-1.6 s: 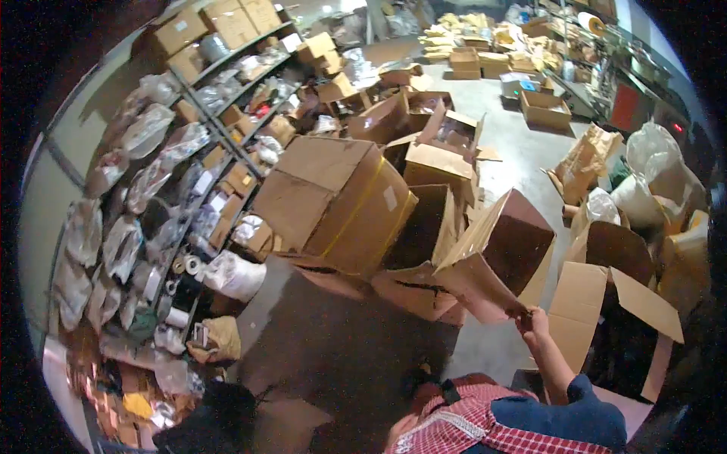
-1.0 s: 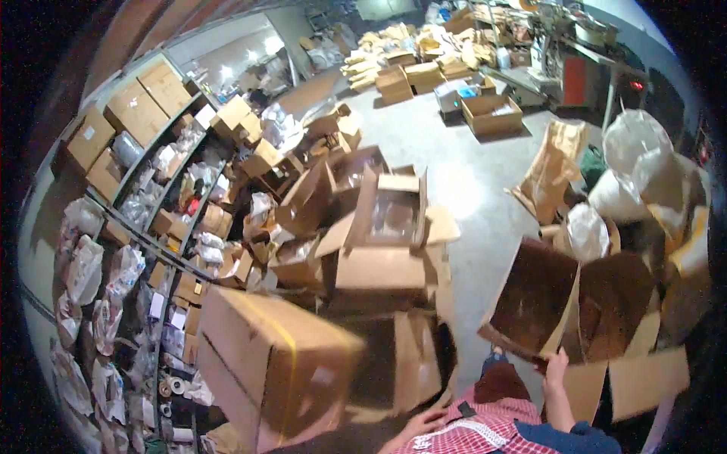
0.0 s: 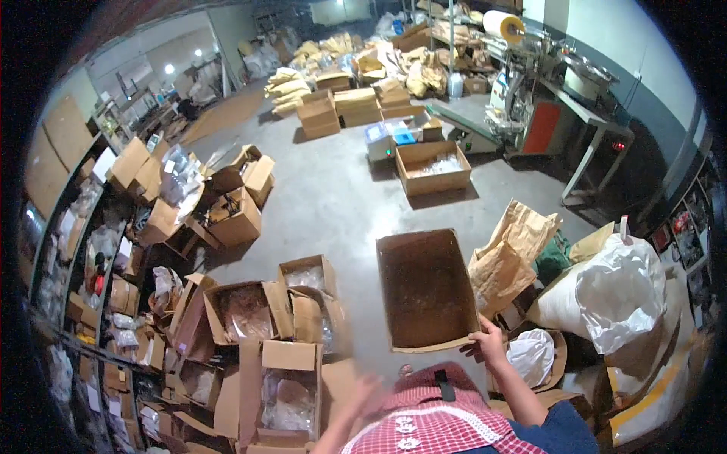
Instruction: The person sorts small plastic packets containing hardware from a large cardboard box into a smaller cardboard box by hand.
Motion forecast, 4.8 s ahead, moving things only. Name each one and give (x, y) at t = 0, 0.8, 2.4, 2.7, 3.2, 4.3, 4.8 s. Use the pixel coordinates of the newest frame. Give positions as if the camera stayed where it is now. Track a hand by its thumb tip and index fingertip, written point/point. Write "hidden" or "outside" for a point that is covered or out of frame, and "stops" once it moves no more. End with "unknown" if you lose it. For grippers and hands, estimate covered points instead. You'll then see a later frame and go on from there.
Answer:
small open cardboard box: (427, 289) (377, 179) stops
small cluster of clear hardware packets: hidden (417, 181) (417, 181) (419, 181) (431, 190) hidden hidden
left hand: (386, 381)/(383, 377) (368, 212)/(372, 217) (421, 175)/(422, 178) (421, 182)/(410, 178) (431, 189)/(431, 188) (428, 175)/(425, 173) (436, 192)/(430, 194)
right hand: (473, 337)/(475, 317) (423, 174)/(420, 176) (440, 178)/(437, 180) (441, 171)/(436, 171) (440, 167)/(437, 171) (443, 195)/(442, 195) (445, 186)/(443, 186)

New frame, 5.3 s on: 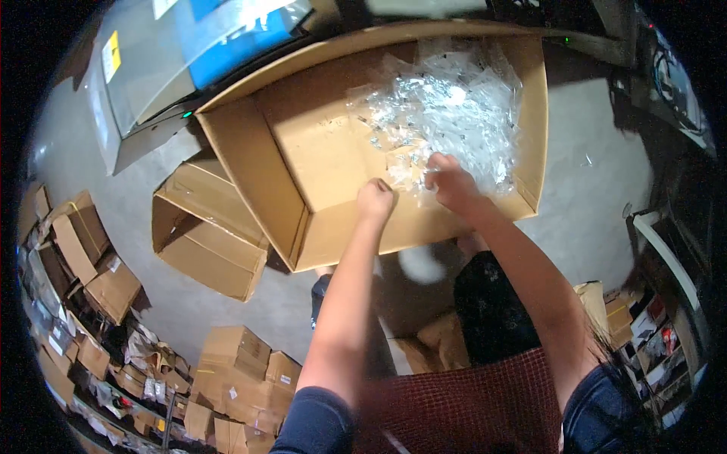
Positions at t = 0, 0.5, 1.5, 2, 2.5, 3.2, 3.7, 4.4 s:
clear hardware packet: hidden hidden (276, 234) (238, 238) (214, 260) (181, 280) (162, 244) hidden
clear hardware packet: hidden hidden (328, 269) (288, 272) (264, 280) hidden hidden hidden
left hand: (388, 189)/(384, 189) (378, 175)/(385, 159) (257, 253)/(281, 233) (227, 262)/(240, 236) (201, 282)/(206, 253) (178, 304)/(179, 276) (165, 270)/(167, 258) (305, 176)/(298, 160)
right hand: (442, 189)/(433, 187) (443, 188)/(428, 183) (341, 265)/(324, 237) (293, 241)/(285, 235) (259, 253)/(256, 242) (188, 276)/(194, 261) (172, 237)/(176, 227) (397, 172)/(392, 131)

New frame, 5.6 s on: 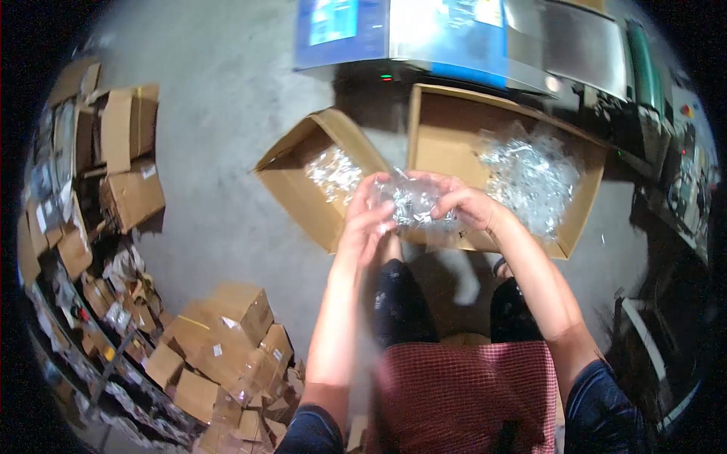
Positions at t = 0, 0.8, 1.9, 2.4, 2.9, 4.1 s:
handful of clear hardware packets: (411, 204) (354, 209) (353, 190) (341, 204) hidden hidden
left hand: (389, 205)/(387, 179) (281, 223)/(293, 199) (304, 232)/(314, 214) (340, 219)/(345, 208) (414, 246)/(416, 236) (442, 218)/(460, 189)
right hand: (440, 213)/(404, 178) (378, 189)/(326, 172) (354, 160)/(331, 171) (349, 159)/(324, 177) (485, 202)/(486, 163) (493, 225)/(483, 197)

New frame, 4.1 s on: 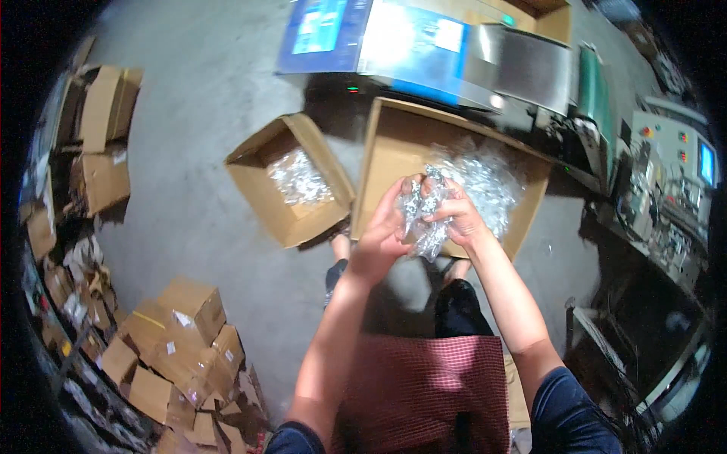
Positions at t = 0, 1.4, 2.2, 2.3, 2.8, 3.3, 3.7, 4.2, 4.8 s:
handful of clear hardware packets: (426, 212) (279, 213) hidden hidden hidden hidden hidden hidden hidden
handful of clear hardware packets: hidden hidden hidden hidden hidden (496, 222) (374, 214) hidden hidden
left hand: (390, 205)/(408, 185) (267, 234)/(270, 193) (264, 223)/(275, 205) (270, 232)/(280, 216) (389, 248)/(393, 242) (455, 215)/(452, 201) (345, 216)/(362, 194) (278, 233)/(291, 225) (402, 260)/(398, 256)
right hand: (434, 214)/(427, 192) (311, 187)/(309, 178) (362, 197)/(359, 183) (400, 195)/(395, 184) (465, 222)/(456, 210) (505, 227)/(491, 203) (391, 227)/(360, 196) (331, 192)/(324, 170) (486, 238)/(483, 202)

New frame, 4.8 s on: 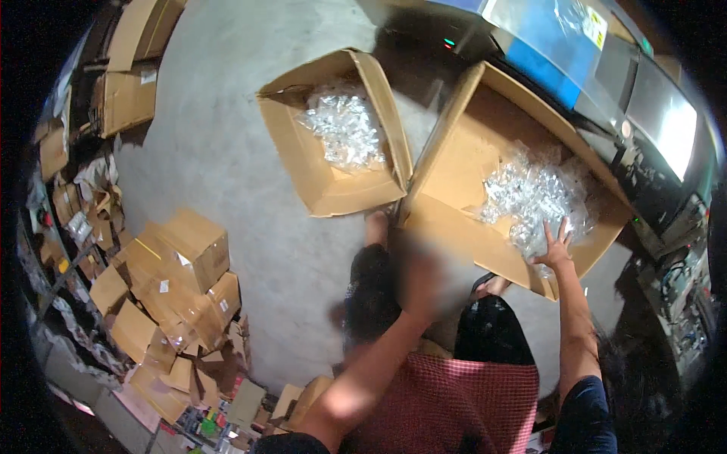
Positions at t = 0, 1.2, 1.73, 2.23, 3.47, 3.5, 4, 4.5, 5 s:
large handful of clear hardware packets: hidden (490, 249) (481, 235) (489, 232) (514, 246) (513, 244) (478, 226) (463, 218) (477, 223)
clear hardware packet: hidden hidden (360, 139) (332, 152) hidden hidden hidden hidden hidden
left hand: (446, 264)/(443, 259) (346, 134)/(354, 141) (346, 138)/(346, 140) (315, 159)/(314, 141) (450, 227)/(451, 211) (437, 226)/(441, 212) (378, 150)/(353, 120) (378, 164)/(386, 146) (350, 161)/(345, 136)
right hand: (537, 262)/(544, 221) (491, 253)/(495, 234) (478, 239)/(485, 219) (486, 237)/(492, 217) (511, 250)/(517, 230) (510, 249)/(516, 229) (475, 229)/(481, 212) (460, 218)/(467, 199) (476, 223)/(481, 202)

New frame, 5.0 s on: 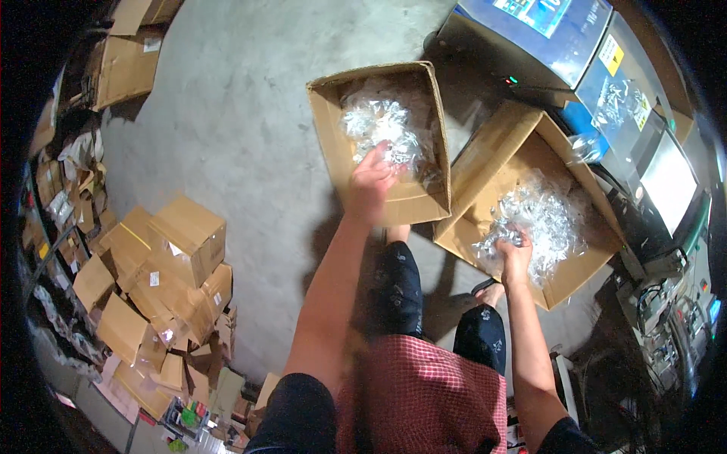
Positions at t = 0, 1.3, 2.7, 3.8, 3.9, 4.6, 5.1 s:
large handful of clear hardware packets: (501, 243) (523, 273) (515, 284) (537, 263) (536, 267) (524, 285) (506, 288)
clear hardware packet: hidden hidden hidden (453, 217) (430, 191) hidden hidden
left hand: (394, 172)/(390, 144) (409, 198)/(414, 182) (450, 221)/(452, 207) (441, 238)/(442, 233) (431, 230)/(431, 221) (396, 208)/(412, 197) (411, 196)/(424, 192)
right hand: (500, 243)/(506, 225) (521, 276)/(530, 258) (536, 292)/(531, 268) (555, 279)/(545, 242) (554, 283)/(541, 248) (556, 294)/(536, 271) (539, 287)/(516, 270)

